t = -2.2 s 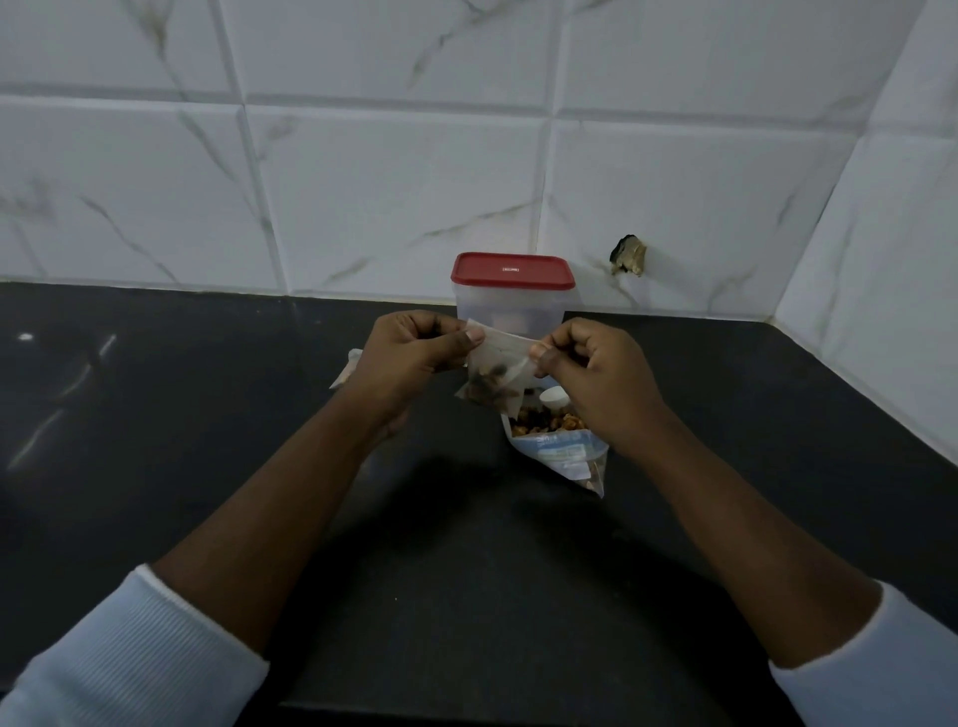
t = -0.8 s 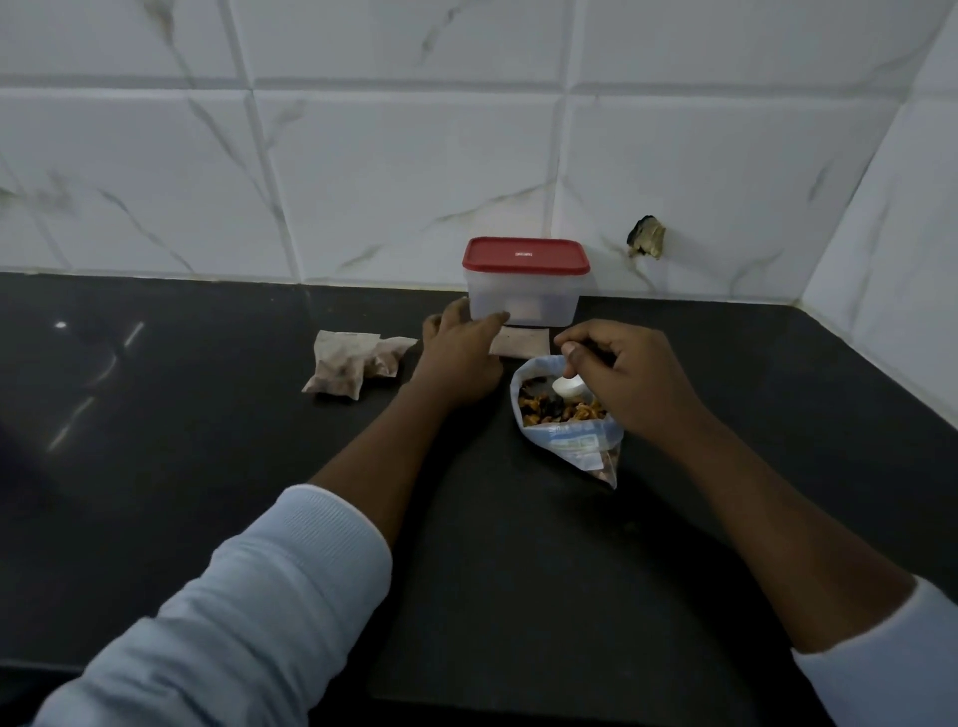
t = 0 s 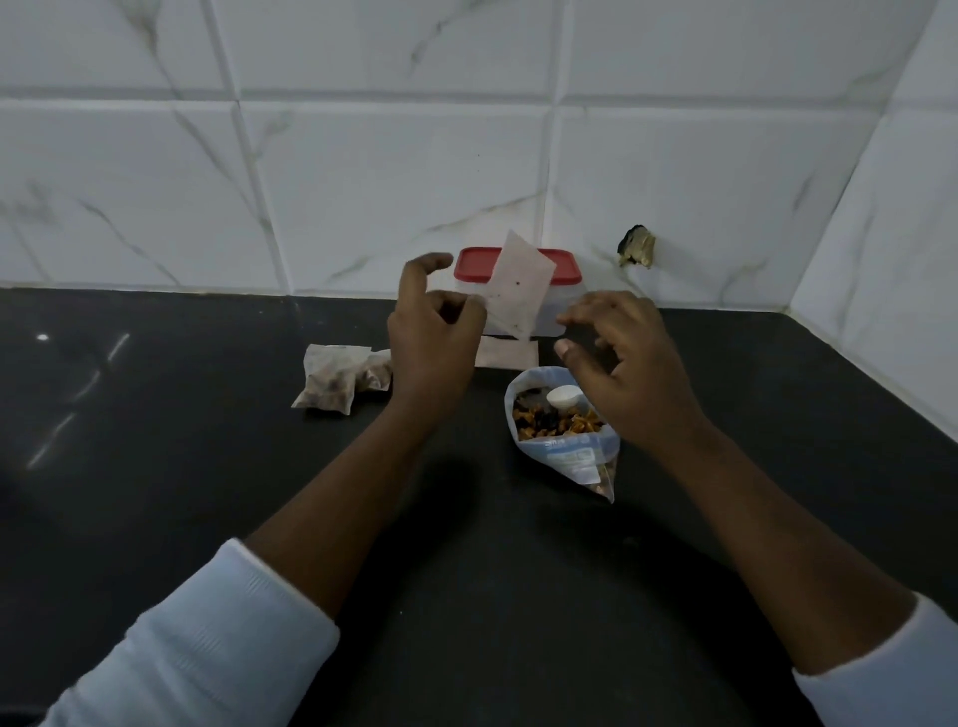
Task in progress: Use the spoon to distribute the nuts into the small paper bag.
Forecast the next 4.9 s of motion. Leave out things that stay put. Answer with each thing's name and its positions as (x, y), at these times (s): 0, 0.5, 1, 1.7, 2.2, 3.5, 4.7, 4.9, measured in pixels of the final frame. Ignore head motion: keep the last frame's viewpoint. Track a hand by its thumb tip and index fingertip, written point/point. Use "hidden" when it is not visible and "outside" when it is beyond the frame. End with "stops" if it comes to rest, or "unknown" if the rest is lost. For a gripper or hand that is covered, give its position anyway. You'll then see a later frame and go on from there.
small white paper bag: (518, 285) (534, 313) (542, 338) (538, 350) (531, 335) (506, 336) (482, 366) (489, 368)
left hand: (473, 303)/(447, 264) (535, 330)/(526, 300) (531, 338)/(524, 307) (508, 315)/(508, 294) (495, 330)/(484, 306) (526, 352)/(514, 319) (513, 389)/(498, 363) (519, 386)/(503, 361)
right hand: (566, 346)/(561, 319) (567, 338)/(557, 318) (572, 337)/(561, 322) (559, 346)/(559, 324) (565, 350)/(558, 329) (587, 334)/(582, 320) (569, 379)/(567, 395) (593, 378)/(581, 384)

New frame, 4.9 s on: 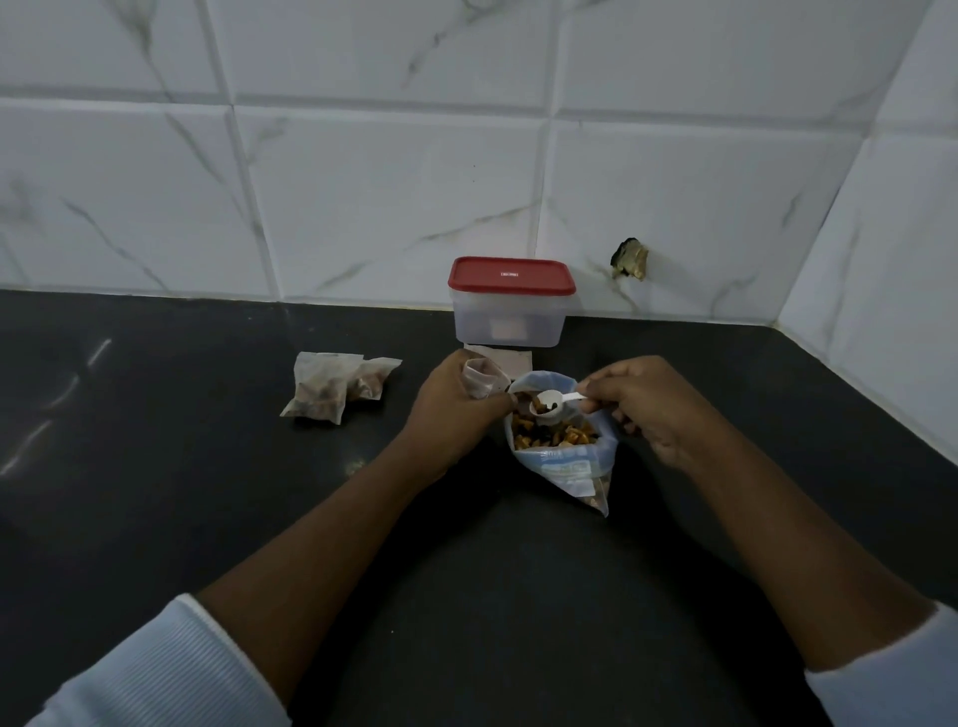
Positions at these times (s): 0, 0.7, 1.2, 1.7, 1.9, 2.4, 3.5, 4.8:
white plastic spoon: (557, 400) (497, 387) (528, 407) (549, 406) (555, 406) (553, 408) (527, 368) (564, 425)
right hand: (588, 389)/(576, 395) (536, 402)/(516, 384) (565, 405)/(541, 400) (575, 396)/(554, 395) (583, 393)/(565, 399) (581, 396)/(566, 401) (569, 378)/(549, 362) (599, 408)/(577, 414)

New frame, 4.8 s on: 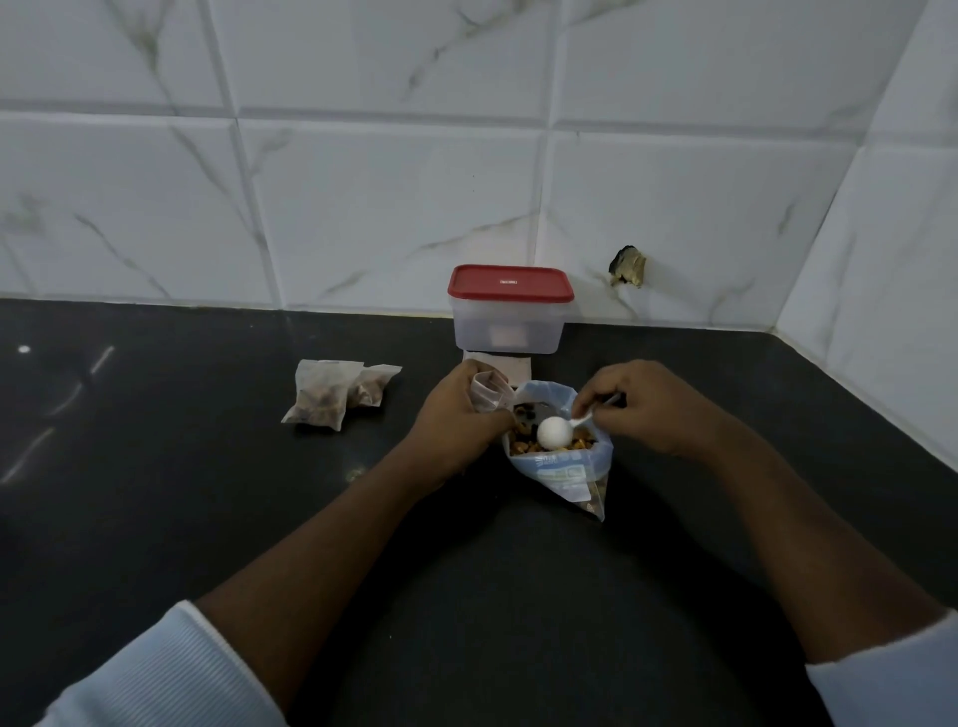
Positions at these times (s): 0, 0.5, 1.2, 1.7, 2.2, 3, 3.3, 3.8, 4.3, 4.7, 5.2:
white plastic spoon: (561, 430) (555, 401) (551, 409) (537, 370) (500, 395) (545, 409) (540, 412) (539, 415) (537, 419) (553, 401) (500, 398)
right hand: (596, 413)/(575, 419) (584, 391)/(567, 394) (581, 393)/(566, 400) (583, 372)/(562, 370) (547, 403)/(522, 390) (579, 396)/(559, 397) (571, 399)/(551, 407) (567, 398)/(550, 399) (563, 402)/(550, 406) (584, 395)/(572, 398) (542, 405)/(520, 395)

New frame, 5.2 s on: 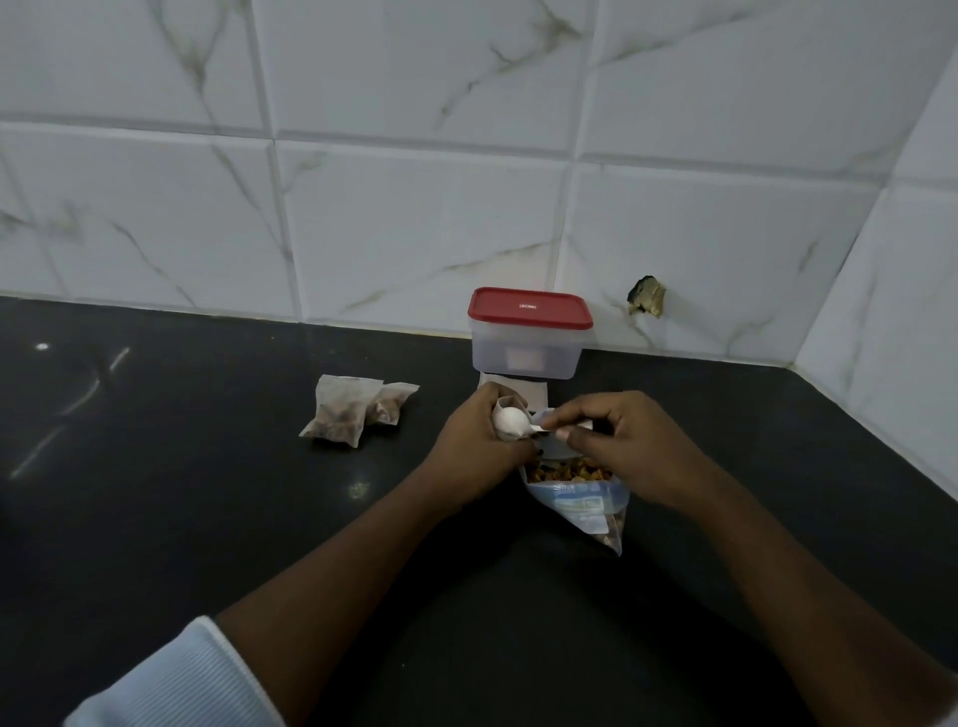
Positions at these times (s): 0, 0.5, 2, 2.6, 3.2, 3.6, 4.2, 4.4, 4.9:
white plastic spoon: (519, 424) (547, 455) (567, 433) (562, 445) (570, 405) (521, 422) (579, 458) (584, 440) (573, 437)
right hand: (561, 434)/(540, 422) (587, 448)/(562, 449) (597, 432)/(573, 432) (590, 427)/(575, 431) (613, 406)/(594, 403) (562, 431)/(539, 416) (609, 445)/(586, 446) (621, 425)/(599, 425) (612, 423)/(586, 422)

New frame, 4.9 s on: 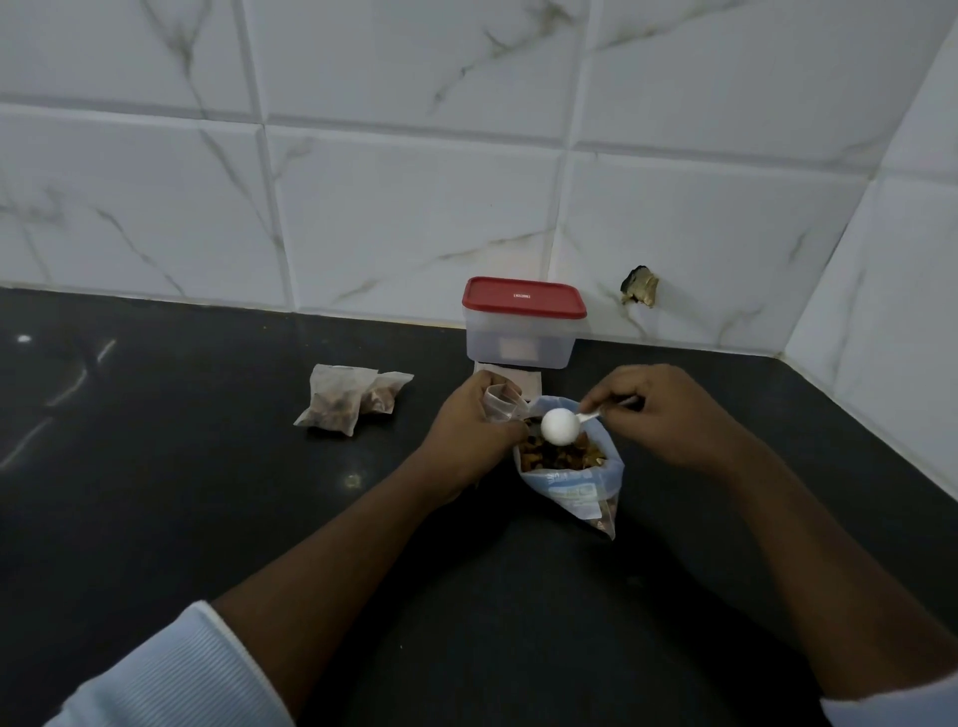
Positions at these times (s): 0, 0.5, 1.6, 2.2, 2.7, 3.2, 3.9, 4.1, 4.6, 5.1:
white plastic spoon: (567, 424) (568, 420) (568, 427) (573, 398) (544, 387) (573, 411) (570, 423) (564, 424) (571, 391) (533, 385)
right hand: (605, 411)/(580, 409) (598, 413)/(577, 408) (596, 416)/(583, 428) (608, 395)/(589, 397) (584, 391)/(561, 383) (600, 412)/(582, 404) (588, 410)/(573, 420) (591, 413)/(576, 421) (607, 388)/(589, 390) (573, 395)/(553, 379)

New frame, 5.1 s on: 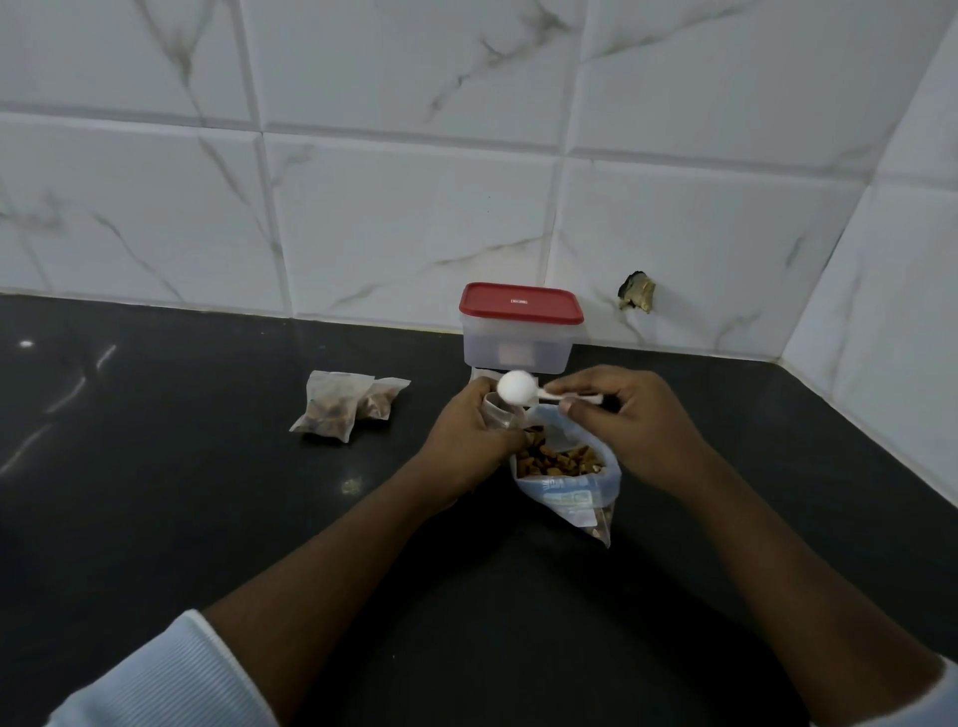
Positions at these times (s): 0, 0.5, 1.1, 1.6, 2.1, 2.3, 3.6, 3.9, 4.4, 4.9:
white plastic spoon: (528, 391) (566, 432) (552, 429) (570, 434) (558, 431) (557, 433) (556, 446) (564, 422) (560, 431) (572, 406)
right hand: (569, 401)/(548, 386) (588, 427)/(571, 422) (575, 427)/(559, 422) (588, 416)/(575, 423) (581, 421)/(570, 430) (582, 421)/(570, 429) (591, 441)/(566, 436) (596, 420)/(575, 415) (582, 421)/(569, 431) (609, 400)/(590, 405)

